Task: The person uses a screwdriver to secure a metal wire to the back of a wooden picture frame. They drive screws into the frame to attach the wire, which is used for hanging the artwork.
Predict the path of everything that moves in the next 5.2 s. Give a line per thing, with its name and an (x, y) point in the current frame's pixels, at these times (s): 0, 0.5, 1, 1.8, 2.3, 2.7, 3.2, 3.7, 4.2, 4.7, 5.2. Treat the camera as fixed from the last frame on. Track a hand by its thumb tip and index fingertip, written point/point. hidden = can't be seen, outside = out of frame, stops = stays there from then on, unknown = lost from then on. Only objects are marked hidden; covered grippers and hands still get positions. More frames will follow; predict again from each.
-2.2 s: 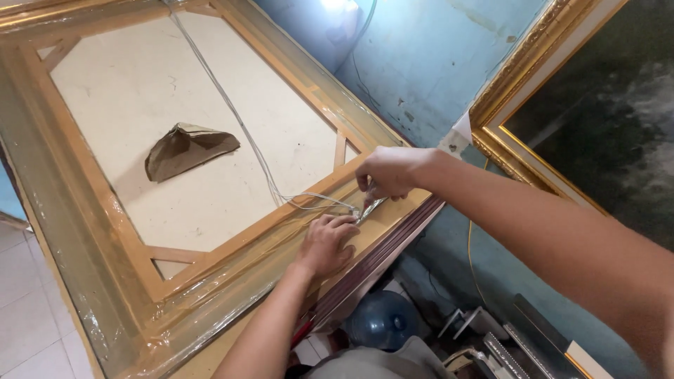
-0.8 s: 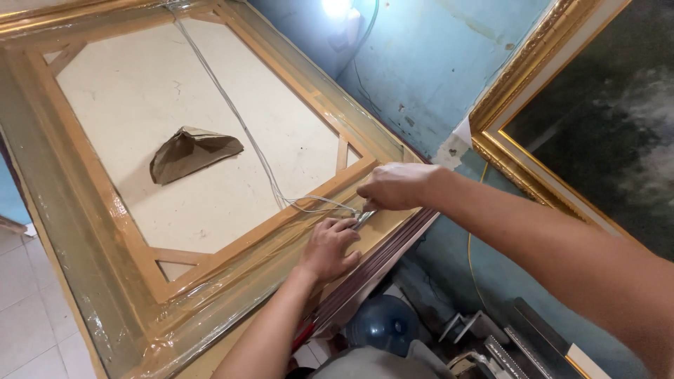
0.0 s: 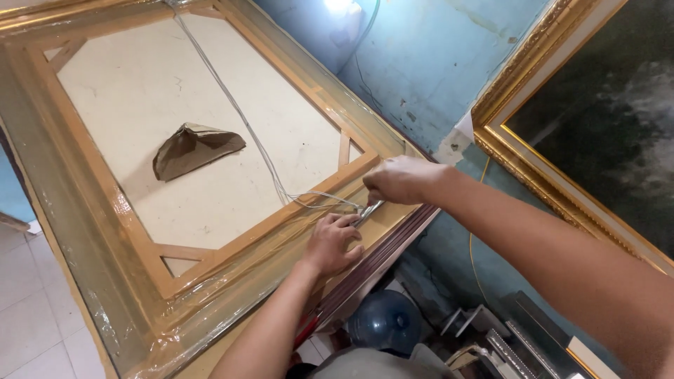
right hand: (372, 196)/(376, 196) (353, 175)/(384, 179) (370, 202)/(375, 192) (362, 199)/(370, 194) (349, 168)/(372, 171) (366, 203)/(365, 195) (354, 176)/(381, 181) (367, 202)/(373, 192) (359, 183)/(383, 184) (363, 201)/(360, 192) (368, 200)/(370, 197)

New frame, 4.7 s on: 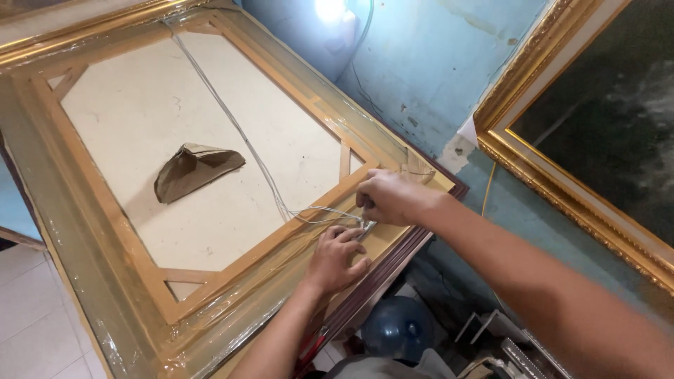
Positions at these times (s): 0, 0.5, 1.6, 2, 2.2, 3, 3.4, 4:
screwdriver with red and dark handle: (368, 207) (371, 211) (376, 211) (397, 211) (425, 204) (396, 226) (389, 247) (351, 272)
left hand: (369, 262)/(363, 255) (368, 261)/(362, 255) (368, 259)/(364, 252) (364, 231)/(365, 224) (362, 229)/(359, 227) (360, 282)/(354, 278) (336, 315)/(338, 306) (355, 286)/(356, 272)
right hand: (366, 217)/(364, 207) (372, 216)/(374, 212) (366, 217)/(377, 189) (399, 206)/(399, 205) (436, 200)/(436, 198) (407, 222)/(403, 226) (403, 248)/(393, 250) (365, 281)/(356, 268)

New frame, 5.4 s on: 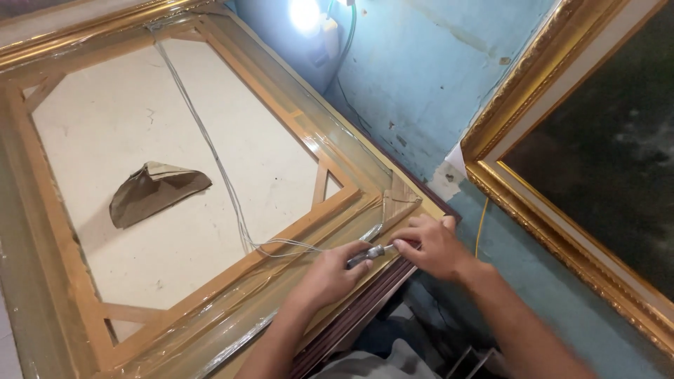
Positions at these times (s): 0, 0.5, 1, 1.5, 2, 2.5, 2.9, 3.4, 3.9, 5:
screwdriver with red and dark handle: (371, 254) (408, 230) (415, 238) (409, 234) (400, 226) (395, 230) (400, 232) (402, 228) (407, 229) (409, 233)
left hand: (370, 263)/(373, 246) (396, 235)/(408, 234) (369, 239)/(352, 193) (370, 246)/(349, 194) stops
right hand: (398, 242)/(391, 239) (399, 234)/(411, 200) (412, 225)/(406, 231) (412, 225)/(404, 229) (404, 214)/(404, 209) (402, 220)/(400, 212) (406, 221)/(403, 213) (404, 214)/(404, 208) (412, 217)/(406, 213) (412, 220)/(400, 220)

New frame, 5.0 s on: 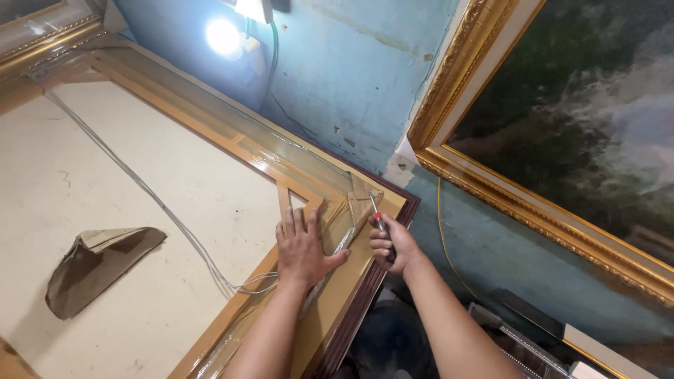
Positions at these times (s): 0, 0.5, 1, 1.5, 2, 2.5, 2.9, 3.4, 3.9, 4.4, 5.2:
screwdriver with red and dark handle: (382, 227) (384, 222) (386, 186) (376, 182) (372, 183) (380, 180) (376, 182) (375, 182) (371, 190) (384, 177) (384, 164)
right hand: (381, 214)/(371, 218) (381, 205)/(376, 218) (373, 193)/(378, 187) (370, 195)/(378, 194) (365, 192)/(371, 191) (368, 195)/(371, 193) (367, 194)/(374, 195) (368, 192)/(373, 196) (369, 198)/(374, 199) (372, 182)/(377, 188) (379, 171)/(387, 181)

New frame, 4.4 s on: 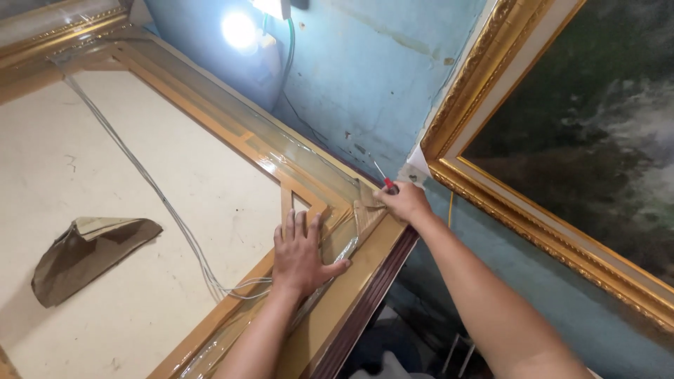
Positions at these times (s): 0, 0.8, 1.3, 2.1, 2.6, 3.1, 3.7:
screwdriver with red and dark handle: (392, 187) (394, 174) (369, 223) (322, 297) outside outside outside
left hand: (350, 265)/(318, 216) (350, 265)/(318, 216) (349, 265)/(319, 214) (272, 334)/(274, 331) outside outside outside
right hand: (379, 191)/(384, 198) (388, 181)/(395, 192) (364, 229)/(366, 221) (308, 320)/(314, 310) outside outside outside

